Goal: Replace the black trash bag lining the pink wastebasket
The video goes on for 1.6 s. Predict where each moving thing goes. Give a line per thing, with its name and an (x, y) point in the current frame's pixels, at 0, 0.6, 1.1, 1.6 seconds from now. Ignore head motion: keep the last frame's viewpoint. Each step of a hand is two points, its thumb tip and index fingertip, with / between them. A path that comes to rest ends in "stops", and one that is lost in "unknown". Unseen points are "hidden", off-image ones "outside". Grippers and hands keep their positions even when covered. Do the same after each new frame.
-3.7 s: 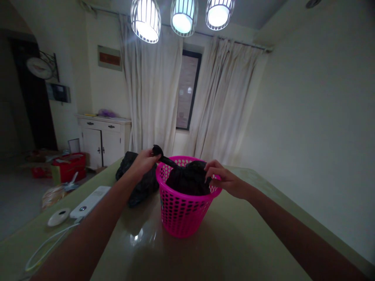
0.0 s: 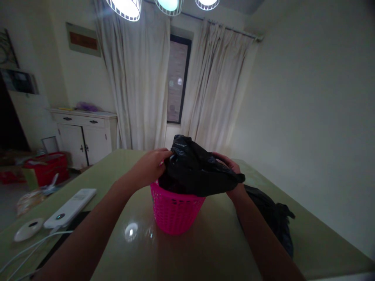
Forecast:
pink plastic wastebasket: (177, 208) (177, 208) (177, 208) (177, 191)
open black trash bag: (196, 168) (182, 187) (180, 188) (177, 189)
left hand: (164, 163)/(173, 163) (150, 213)/(147, 204) (150, 203)/(152, 206) (150, 188)/(152, 196)
right hand: (216, 160)/(213, 154) (222, 171)/(214, 164) unknown

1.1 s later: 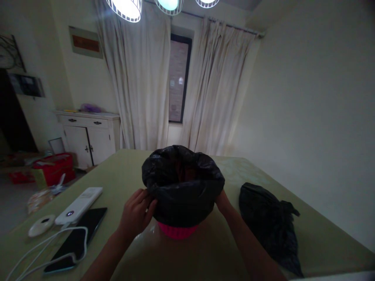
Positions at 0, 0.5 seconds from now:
pink plastic wastebasket: (178, 230) (180, 191)
left hand: (154, 200)/(156, 203) (154, 186)/(156, 195)

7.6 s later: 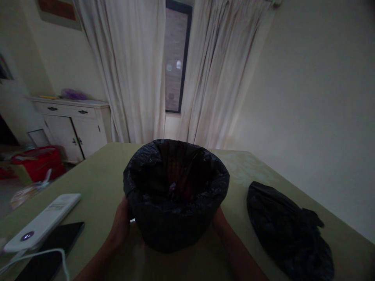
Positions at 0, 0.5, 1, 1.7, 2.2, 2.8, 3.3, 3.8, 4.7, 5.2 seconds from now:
pink plastic wastebasket: (176, 197) (177, 196) (179, 193) (178, 189) (180, 188) (176, 210) (175, 235) (172, 200) stops
open black trash bag: (176, 194) (177, 193) (180, 189) (179, 187) (181, 185) (178, 182) (177, 181) (175, 183) (126, 126) (48, 149)
left hand: (134, 194)/(142, 201) (128, 202)/(138, 189) (132, 205)/(135, 186) (148, 224)/(141, 188) (154, 226)/(137, 188) (160, 213)/(128, 177) (147, 194)/(132, 164) (140, 162)/(148, 162) (27, 132)/(51, 108) (26, 178)/(15, 163)

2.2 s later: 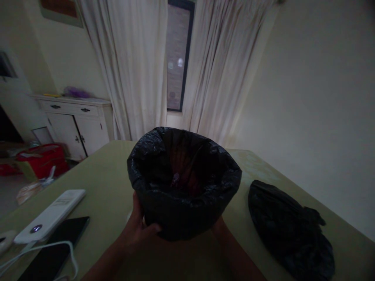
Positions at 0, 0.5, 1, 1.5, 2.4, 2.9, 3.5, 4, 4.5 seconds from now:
pink plastic wastebasket: (182, 186) (179, 207) (178, 230) (175, 196) (175, 196) (175, 196) (195, 183) (207, 183) (207, 183)
open black trash bag: (183, 183) (182, 184) (183, 187) (180, 189) (118, 124) (8, 152) (95, 184) (126, 179) (108, 199)
left hand: (157, 221)/(140, 185) (164, 209)/(132, 173) (151, 190)/(136, 161) (145, 158)/(152, 159) (39, 127)/(60, 105) (36, 172)/(24, 158) (131, 183)/(129, 170) (105, 192)/(99, 183) (104, 202)/(62, 197)

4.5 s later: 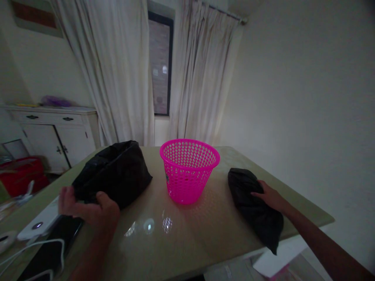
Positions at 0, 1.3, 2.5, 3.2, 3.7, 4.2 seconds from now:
pink plastic wastebasket: (188, 172) (188, 191) stops
knotted black trash bag: (254, 205) (186, 163) (181, 163) (181, 164) (180, 162) (183, 160)
left hand: (104, 192)/(71, 186) (187, 178)/(186, 177) (180, 159)/(179, 156) (171, 149)/(168, 150) (165, 142)/(160, 146) (143, 142)/(141, 140)
right hand: (253, 190)/(253, 180) (185, 168)/(180, 165) (192, 164)/(187, 163) (190, 165)/(195, 165) (193, 168)/(196, 164) (209, 168)/(207, 160)

